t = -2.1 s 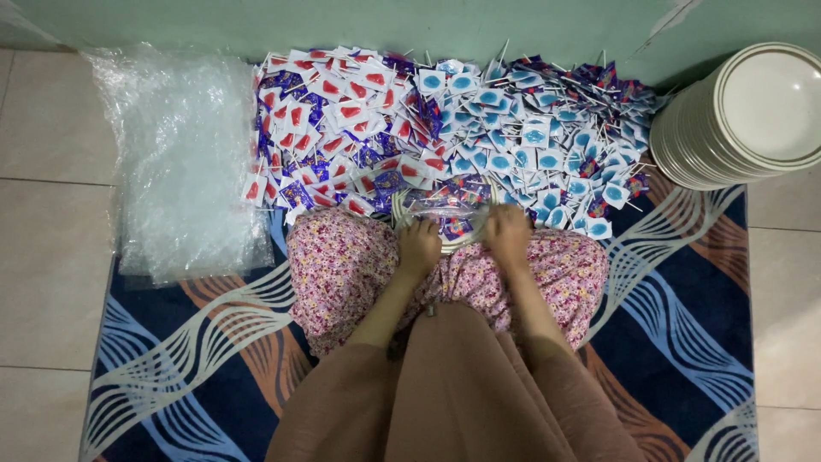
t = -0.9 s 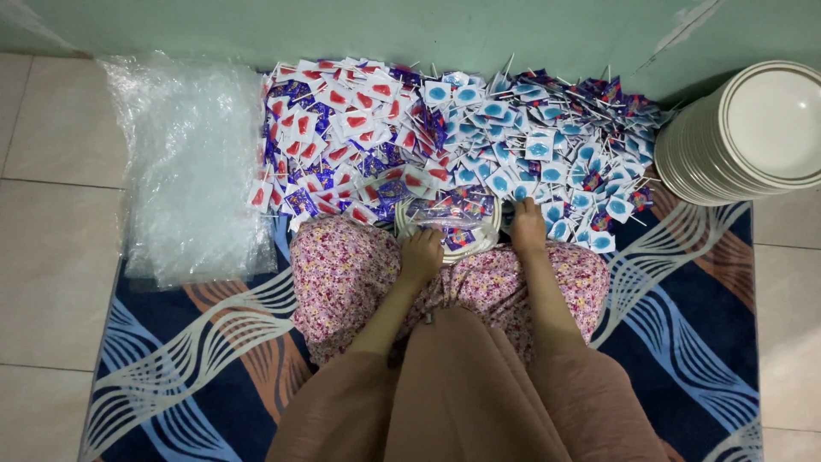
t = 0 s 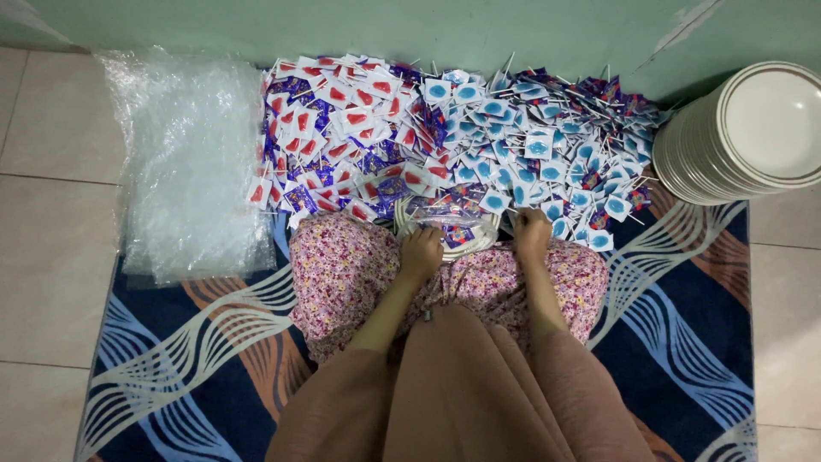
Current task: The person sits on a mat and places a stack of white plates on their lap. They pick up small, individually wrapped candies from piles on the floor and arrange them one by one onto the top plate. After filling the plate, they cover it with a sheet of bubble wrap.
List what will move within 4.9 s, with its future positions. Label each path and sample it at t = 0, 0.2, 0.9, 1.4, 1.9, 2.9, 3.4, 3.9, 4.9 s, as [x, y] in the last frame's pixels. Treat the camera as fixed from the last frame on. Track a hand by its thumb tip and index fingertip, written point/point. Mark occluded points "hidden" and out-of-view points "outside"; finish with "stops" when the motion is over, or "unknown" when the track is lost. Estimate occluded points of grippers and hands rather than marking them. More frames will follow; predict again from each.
blue wrapped lollipop: [495, 201] [497, 202] [456, 237] [457, 237] [447, 233] [447, 233] hidden hidden hidden
left hand: [439, 243]/[443, 235] [439, 244]/[442, 236] [456, 246]/[454, 226] [441, 244]/[438, 239] [432, 235]/[425, 222] [429, 239]/[428, 223] [440, 247]/[440, 226] stops
right hand: [516, 216]/[516, 213] [515, 222]/[516, 218] [477, 257]/[476, 245] [484, 252]/[482, 247] [470, 242]/[467, 234] [457, 233]/[451, 220] [458, 243]/[449, 219] [458, 245]/[453, 224] [517, 218]/[514, 209]

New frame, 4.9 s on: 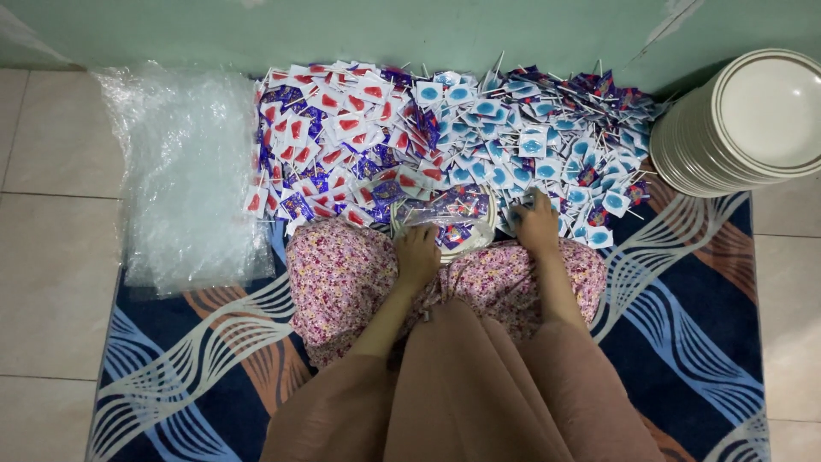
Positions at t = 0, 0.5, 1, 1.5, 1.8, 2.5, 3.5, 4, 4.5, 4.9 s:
blue wrapped lollipop: hidden hidden hidden [525, 194] [526, 191] [516, 207] [457, 236] [449, 236] [444, 235] hidden
right hand: [513, 218]/[511, 210] [510, 220]/[508, 197] [527, 216]/[529, 193] [516, 216]/[524, 190] [524, 210]/[530, 190] [524, 228]/[525, 219] [466, 254]/[464, 239] [459, 248]/[455, 234] [459, 235]/[454, 221] [449, 238]/[458, 222]

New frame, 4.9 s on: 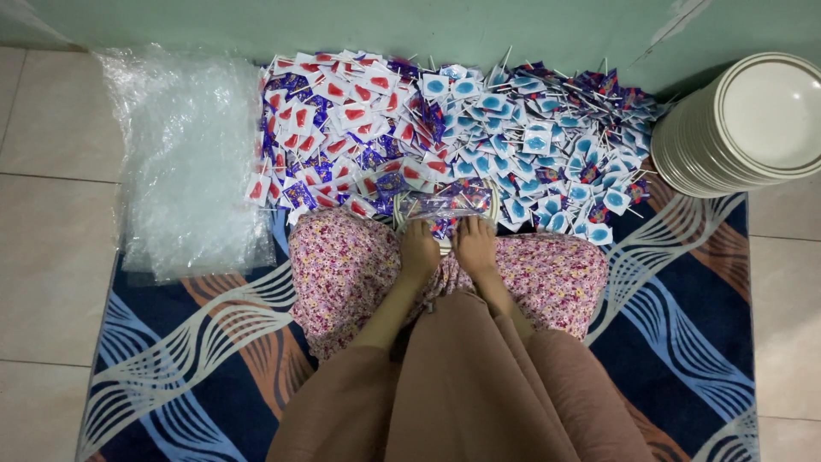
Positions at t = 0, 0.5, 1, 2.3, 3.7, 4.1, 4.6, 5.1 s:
blue wrapped lollipop: hidden hidden hidden [541, 183] [544, 195] [472, 230] [461, 228] [459, 227]
left hand: [430, 238]/[426, 223] [443, 249]/[446, 229] [442, 244]/[441, 219] [450, 246]/[457, 229] [448, 246]/[455, 229] [449, 242]/[453, 218] [446, 238]/[448, 232] [432, 232]/[433, 232]
right hand: [452, 232]/[461, 217] [444, 235]/[461, 216] [446, 237]/[455, 217] [528, 203]/[526, 204] [551, 205]/[559, 194] [480, 234]/[486, 218] [472, 237]/[473, 222] [475, 236]/[469, 229]

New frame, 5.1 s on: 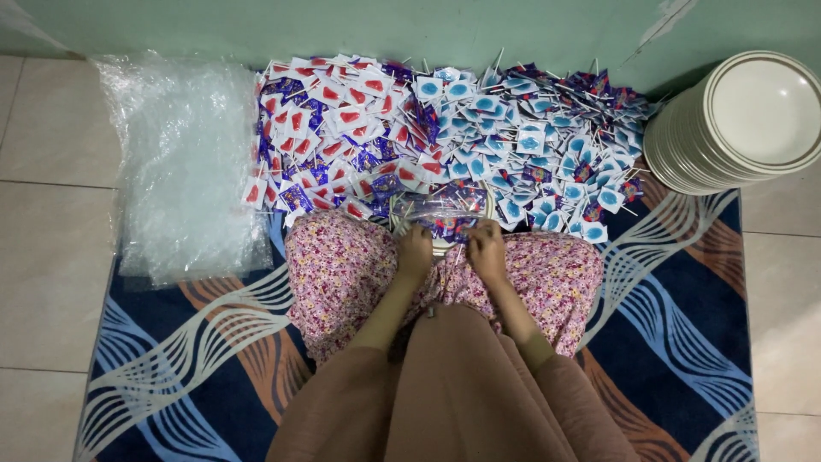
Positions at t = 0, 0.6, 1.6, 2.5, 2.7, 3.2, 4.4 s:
left hand: [427, 235]/[427, 234] [434, 241]/[433, 223] [440, 247]/[442, 226] [437, 241]/[442, 227] [437, 242]/[441, 227] [439, 241]/[444, 229] [440, 245]/[445, 233]
right hand: [470, 238]/[464, 231] [442, 244]/[455, 221] [442, 250]/[445, 222] [520, 204]/[531, 186] [498, 210]/[502, 172] [502, 196]/[504, 196] [509, 210]/[511, 200]

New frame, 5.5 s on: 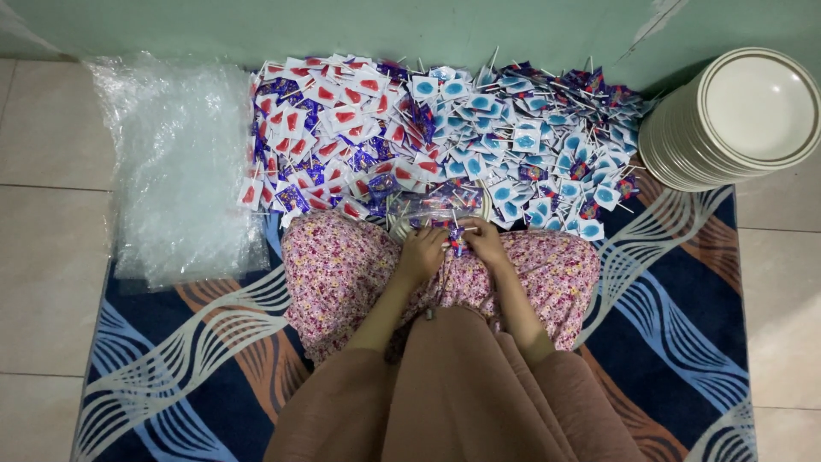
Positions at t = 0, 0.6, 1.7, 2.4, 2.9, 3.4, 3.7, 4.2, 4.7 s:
left hand: [442, 248]/[450, 233] [427, 238]/[428, 226] [434, 248]/[434, 228] [434, 245]/[436, 227] [430, 241]/[431, 226] stops
right hand: [460, 238]/[456, 223] [466, 241]/[460, 240] [451, 243]/[455, 233] [451, 245]/[454, 226] [496, 217]/[494, 212] [490, 228]/[486, 193] [499, 220]/[500, 207] [501, 211]/[509, 205] [506, 206]/[510, 205]

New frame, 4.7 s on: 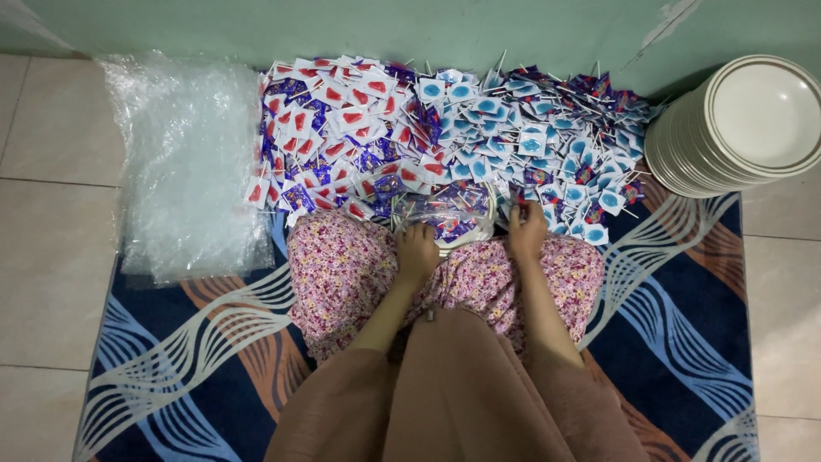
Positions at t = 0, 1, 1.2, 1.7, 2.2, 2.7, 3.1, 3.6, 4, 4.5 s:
blue wrapped lollipop: [520, 205] [447, 228] [445, 229] hidden hidden hidden hidden hidden hidden hidden
blue wrapped lollipop: hidden hidden hidden hidden hidden hidden hidden [523, 211] [499, 222] [460, 237]
left hand: [433, 242]/[433, 231] [439, 249]/[440, 226] [438, 249]/[439, 227] [434, 245]/[435, 227] [432, 242]/[435, 227] [431, 240]/[433, 227] [432, 241]/[435, 229] [432, 242]/[434, 231] [432, 240]/[433, 225] [447, 251]/[458, 233]
right hand: [511, 209]/[516, 208] [444, 241]/[450, 235] [439, 241]/[447, 221] [442, 236]/[455, 221] [504, 216]/[505, 207] [502, 226]/[517, 206] [511, 220]/[515, 209] [531, 211]/[533, 203] [509, 222]/[511, 215] [462, 232]/[465, 231]

